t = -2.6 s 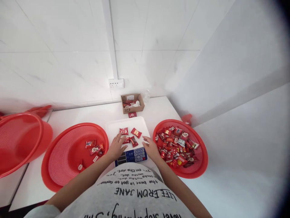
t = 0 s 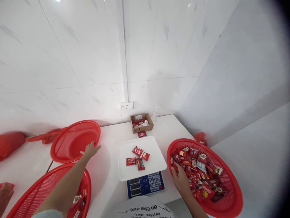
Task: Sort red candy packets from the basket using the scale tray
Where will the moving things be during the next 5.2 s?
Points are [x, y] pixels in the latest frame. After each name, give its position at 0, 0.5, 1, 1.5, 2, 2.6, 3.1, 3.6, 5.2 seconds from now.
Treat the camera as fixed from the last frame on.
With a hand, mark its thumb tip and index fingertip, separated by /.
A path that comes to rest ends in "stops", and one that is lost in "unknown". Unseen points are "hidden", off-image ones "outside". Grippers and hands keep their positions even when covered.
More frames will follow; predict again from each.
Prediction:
small red plastic basket: [76, 141] [102, 136] stops
red candy packet with white edges: [138, 151] [138, 151] [138, 151] [138, 151] [132, 149] [103, 139] stops
red candy packet with white lettering: [131, 162] [131, 162] [133, 160] [109, 130] stops
dark red and brown candy packet: [140, 164] [140, 164] [140, 164] [140, 164] [140, 164] [146, 163] [125, 152] [109, 144] [109, 144]
red candy packet with cream label: [145, 156] [145, 156] [145, 156] [145, 156] [145, 156] [145, 156] [143, 154] [143, 167] [103, 143]
left hand: [99, 144]/[94, 142] [114, 149]/[115, 144] [133, 165]/[136, 158] [130, 150]/[135, 143] [131, 152]/[133, 146] [150, 160]/[151, 160] [117, 138]/[112, 136] [145, 164]/[145, 166] unknown
right hand: [173, 168]/[173, 163] [173, 168]/[173, 163] [173, 168]/[172, 163] [170, 168]/[169, 161] [141, 173]/[136, 166] [146, 158]/[145, 160] [145, 158]/[142, 152] [144, 173]/[142, 162] [180, 178]/[178, 177]

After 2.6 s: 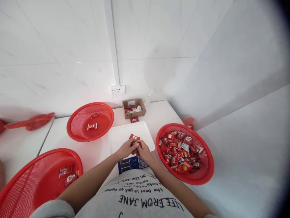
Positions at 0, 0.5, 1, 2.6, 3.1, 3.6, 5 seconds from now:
dark red and brown candy packet: [135, 146] [115, 137] [99, 129] stops
red candy packet with cream label: [135, 137] [133, 138] [132, 150] [92, 129] stops
left hand: [139, 144]/[140, 143] [106, 124]/[101, 122] [134, 147]/[134, 149] unknown
right hand: [135, 142]/[135, 144] [135, 142]/[133, 136] [133, 155]/[132, 146] [165, 157]/[164, 156] [166, 156]/[164, 155] [163, 153]/[162, 146] [163, 143]/[163, 142]

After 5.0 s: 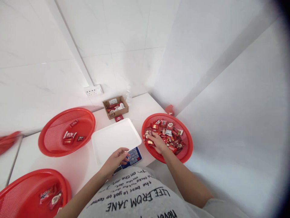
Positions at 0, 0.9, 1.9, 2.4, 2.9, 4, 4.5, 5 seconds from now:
red and yellow candy packet: [150, 141] [126, 137] [126, 137] [126, 137] [126, 137] [126, 137] [126, 137] [120, 136]
red candy packet with yellow picture: hidden hidden hidden hidden hidden [132, 133] [129, 139] [125, 136]
left hand: [128, 151]/[129, 151] [116, 148]/[116, 148] [116, 153]/[116, 152] [119, 154]/[119, 154] [119, 155]/[119, 155] [118, 159]/[118, 156] [116, 153]/[114, 145] [127, 150]/[124, 137]
right hand: [146, 136]/[146, 135] [134, 141]/[134, 135] [145, 138]/[144, 135] [147, 144]/[146, 142] [149, 148]/[148, 147] [129, 135]/[129, 130] [128, 139]/[128, 130] [151, 134]/[151, 130]

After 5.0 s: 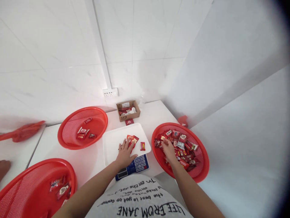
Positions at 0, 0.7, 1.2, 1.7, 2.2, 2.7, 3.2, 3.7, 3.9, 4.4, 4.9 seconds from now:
dark red candy packet with white picture: hidden hidden hidden hidden [159, 150] [137, 158] [136, 156] hidden hidden hidden [131, 149]
left hand: [136, 154]/[134, 141] [141, 157]/[142, 146] [144, 161]/[146, 150] [134, 159]/[135, 150] [131, 157]/[131, 148] [139, 161]/[140, 161] [133, 152]/[133, 158] [138, 151]/[135, 139] [140, 148]/[136, 138] [137, 150]/[137, 140] [129, 162]/[129, 154]
right hand: [162, 143]/[162, 138] [158, 146]/[156, 140] [156, 150]/[153, 143] [158, 155]/[154, 147] [159, 151]/[157, 146] [141, 160]/[138, 156] [140, 162]/[138, 157] [151, 154]/[149, 151] [153, 153]/[151, 150] [161, 142]/[159, 137] [161, 158]/[157, 153]

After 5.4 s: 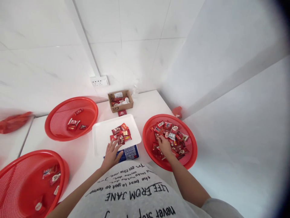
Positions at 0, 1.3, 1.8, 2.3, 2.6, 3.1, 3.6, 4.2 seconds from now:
left hand: [121, 151]/[122, 145] [113, 155]/[116, 151] [114, 155]/[116, 151] [117, 157]/[119, 152] [119, 153]/[119, 144] [118, 139]/[121, 133] [129, 135]/[128, 128] [125, 137]/[120, 128]
right hand: [158, 138]/[156, 138] [154, 140]/[154, 137] [152, 146]/[150, 141] [157, 143]/[153, 137] [156, 142]/[152, 137] [156, 144]/[153, 139] [143, 140]/[144, 134] [142, 142]/[144, 134]

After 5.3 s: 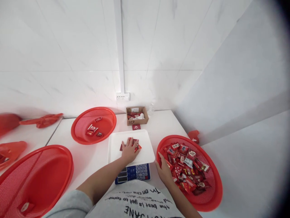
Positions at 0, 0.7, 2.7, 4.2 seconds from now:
small red plastic basket: [94, 125] [93, 126] [91, 130] hidden
left hand: [139, 149]/[138, 140] [95, 145]/[96, 141] [76, 139]/[67, 133] unknown

